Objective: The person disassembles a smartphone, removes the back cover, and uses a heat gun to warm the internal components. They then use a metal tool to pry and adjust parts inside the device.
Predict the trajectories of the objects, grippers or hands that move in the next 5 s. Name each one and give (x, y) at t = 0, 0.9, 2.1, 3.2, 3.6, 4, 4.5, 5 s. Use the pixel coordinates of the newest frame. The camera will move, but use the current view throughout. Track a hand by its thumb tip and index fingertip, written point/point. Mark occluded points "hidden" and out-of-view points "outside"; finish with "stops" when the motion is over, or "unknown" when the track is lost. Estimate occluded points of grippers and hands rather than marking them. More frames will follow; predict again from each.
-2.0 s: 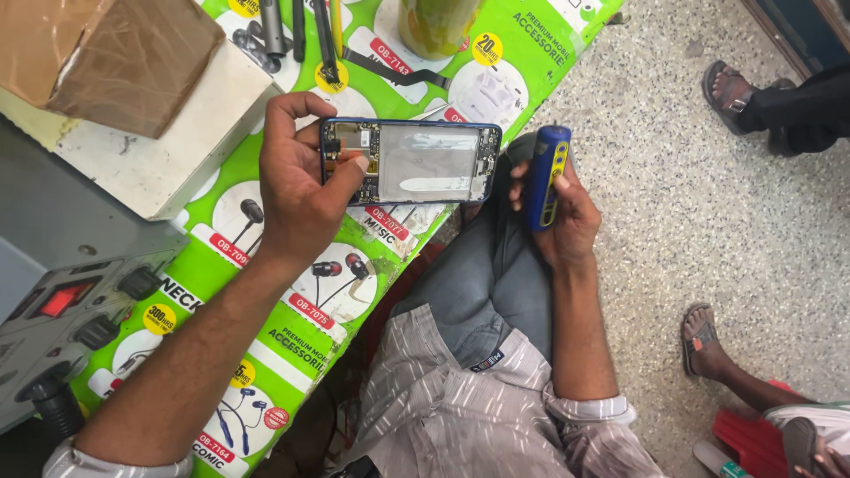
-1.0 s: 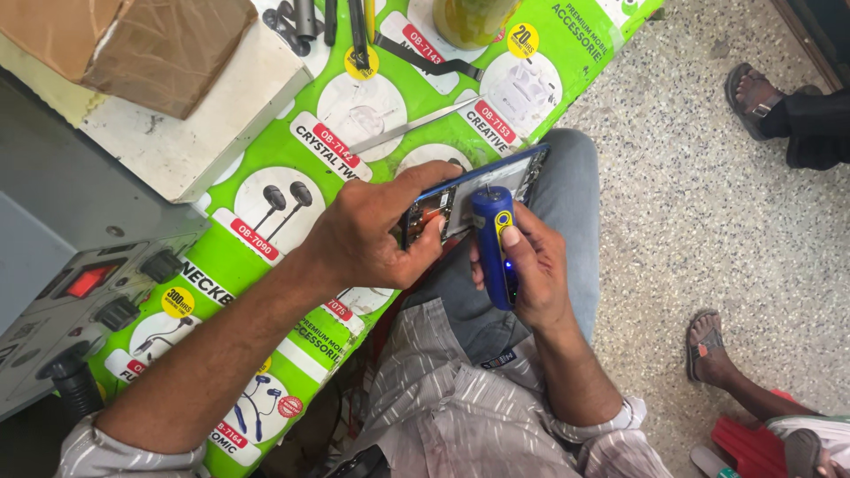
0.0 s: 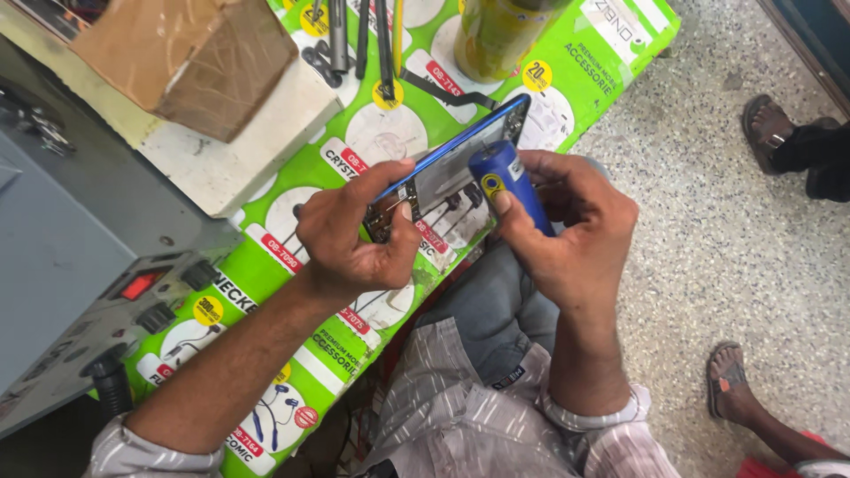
blue and yellow rotary tool: (511, 194) (477, 207) (470, 229) (489, 217) (507, 201) (500, 203) (493, 210) (492, 214)
left hand: (399, 205)/(399, 160) (406, 204)/(404, 164) (419, 211)/(419, 168) (418, 214)/(424, 172) (416, 216)/(421, 172) (415, 215)/(420, 172) (416, 216)/(419, 170) (420, 220)/(423, 179)
right hand: (502, 203)/(524, 166) (453, 213)/(490, 170) (447, 241)/(485, 192) (464, 225)/(501, 180) (481, 206)/(519, 163) (474, 212)/(512, 168) (469, 217)/(507, 174) (470, 222)/(507, 177)

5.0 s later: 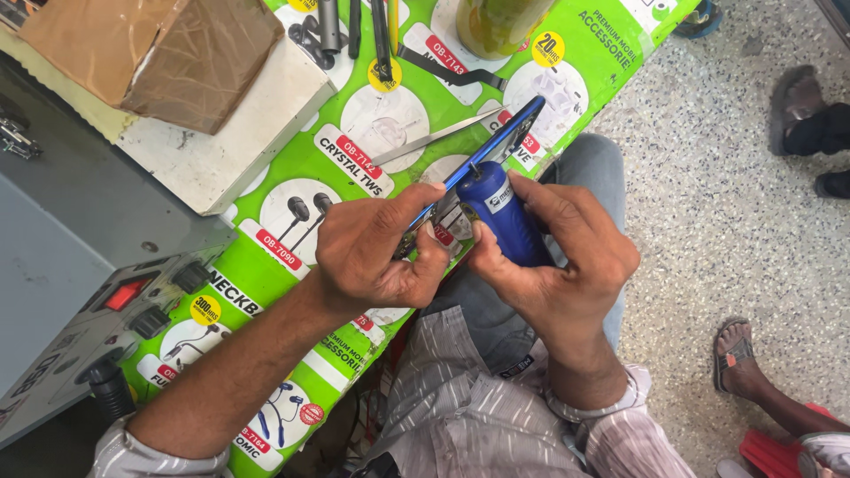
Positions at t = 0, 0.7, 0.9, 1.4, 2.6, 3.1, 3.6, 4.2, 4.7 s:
opened blue smartphone: (465, 173) (461, 172) (458, 174) (456, 180) (410, 126) (405, 121) (410, 125) (400, 120) (402, 122)
blue and yellow rotary tool: (501, 216) (496, 216) (498, 214) (506, 209) (606, 171) (467, 239) (460, 239) (473, 221) (469, 226)
left hand: (424, 222)/(427, 180) (413, 216)/(422, 169) (415, 219)/(424, 173) (414, 226)/(426, 180) (348, 159)/(346, 116) (352, 169)/(330, 139) (365, 178)/(344, 153) (359, 180)/(335, 161) (356, 176)/(333, 159)
right hand: (476, 224)/(518, 177) (475, 223)/(510, 177) (474, 220)/(511, 175) (484, 215)/(523, 168) (640, 144)/(603, 127) (468, 226)/(466, 200) (462, 223)/(461, 199) (473, 208)/(479, 181) (472, 212)/(480, 180)

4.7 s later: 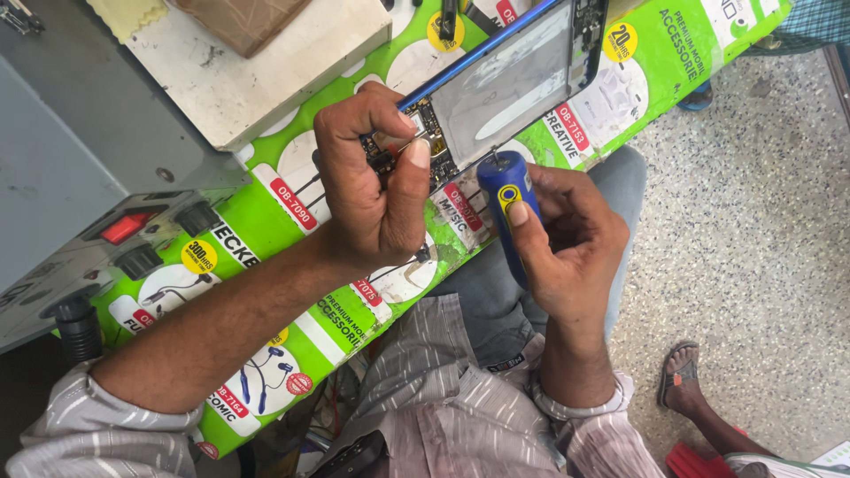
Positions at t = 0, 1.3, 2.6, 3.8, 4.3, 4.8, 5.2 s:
blue and yellow rotary tool: (511, 216) (558, 207) (528, 206) (531, 202) stops
left hand: (414, 143)/(398, 119) (406, 137)/(388, 110) (411, 150)/(377, 135) (420, 147)/(391, 130) (415, 144)/(383, 125) stops
right hand: (519, 202)/(531, 170) (567, 188)/(577, 163) (536, 192)/(548, 161) (542, 188)/(553, 159) stops

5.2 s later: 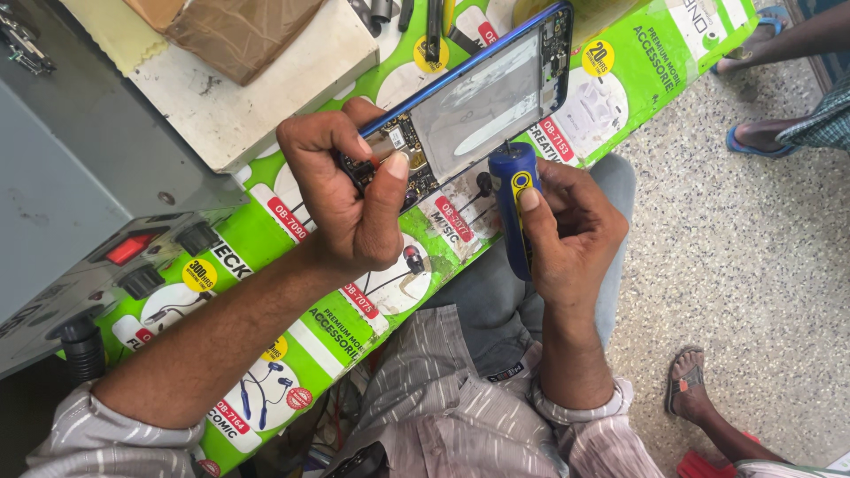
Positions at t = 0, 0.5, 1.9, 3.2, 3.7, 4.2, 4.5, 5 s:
opened blue smartphone: (458, 109) (463, 112) (466, 102) (519, 167) (517, 168) (518, 161) (511, 144) (451, 104)
blue and yellow rotary tool: (518, 208) (522, 206) (480, 226) (516, 229) (515, 231) (510, 230) (512, 216) (527, 203)
left hand: (396, 159)/(359, 142) (386, 166)/(351, 145) (407, 163)/(374, 150) (455, 227)/(448, 271) (458, 227)/(450, 272) (458, 226)/(446, 254) (439, 210)/(417, 236) (374, 146)/(343, 116)
right hand: (529, 193)/(537, 166) (533, 190)/(536, 166) (474, 225)/(497, 186) (497, 218)/(507, 194) (494, 221)/(502, 198) (491, 223)/(506, 196) (512, 207)/(531, 176) (529, 194)/(551, 161)

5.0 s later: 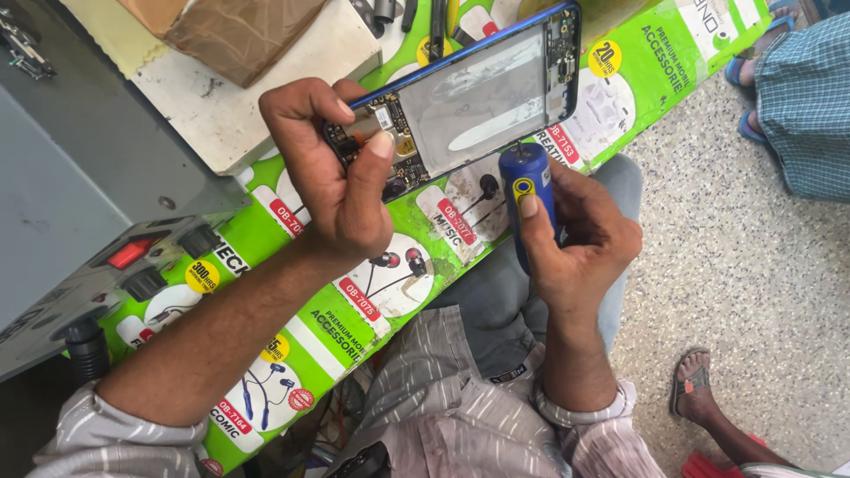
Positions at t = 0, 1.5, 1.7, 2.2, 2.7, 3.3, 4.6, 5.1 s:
blue and yellow rotary tool: (530, 206) (508, 209) (515, 207) (521, 204) (521, 203) (528, 203) (534, 202) (537, 200)
right hand: (532, 197)/(554, 164) (503, 210)/(529, 172) (507, 207)/(534, 167) (516, 203)/(542, 165) (518, 200)/(546, 166) (531, 194)/(554, 165) (541, 188)/(560, 161) (549, 186)/(564, 159)

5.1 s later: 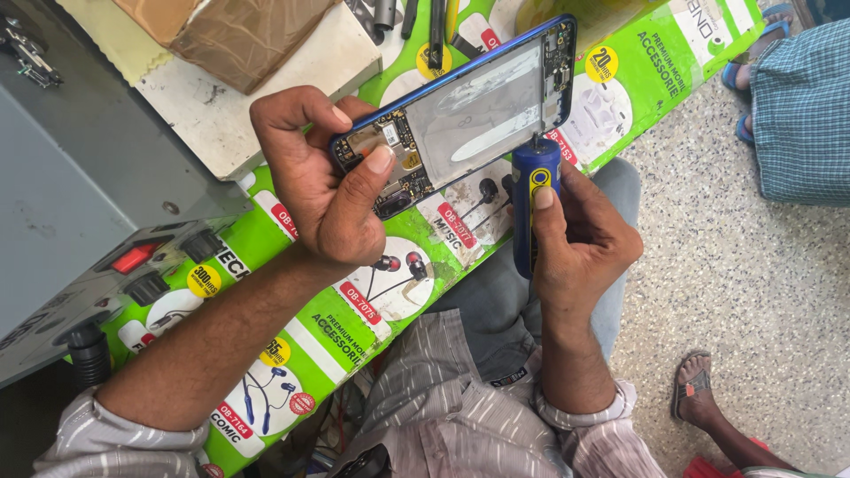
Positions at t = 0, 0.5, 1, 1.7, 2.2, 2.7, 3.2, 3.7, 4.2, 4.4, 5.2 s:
blue and yellow rotary tool: (535, 202) (530, 201) (516, 202) (517, 200) (515, 203) (511, 209) (518, 207) (519, 209) (517, 209) (525, 209) (545, 199)
left hand: (374, 154)/(334, 127) (375, 158)/(337, 127) (382, 163)/(341, 144) (381, 162)/(340, 141) (380, 153)/(344, 137) stops
right hand: (547, 188)/(562, 161) (531, 190)/(557, 156) (511, 199)/(542, 161) (514, 199)/(544, 160) (508, 204)/(541, 164) (504, 208)/(537, 168) (514, 205)/(547, 165) (516, 209)/(548, 170) (516, 208)/(547, 167) (525, 203)/(557, 162) (537, 197)/(570, 156)

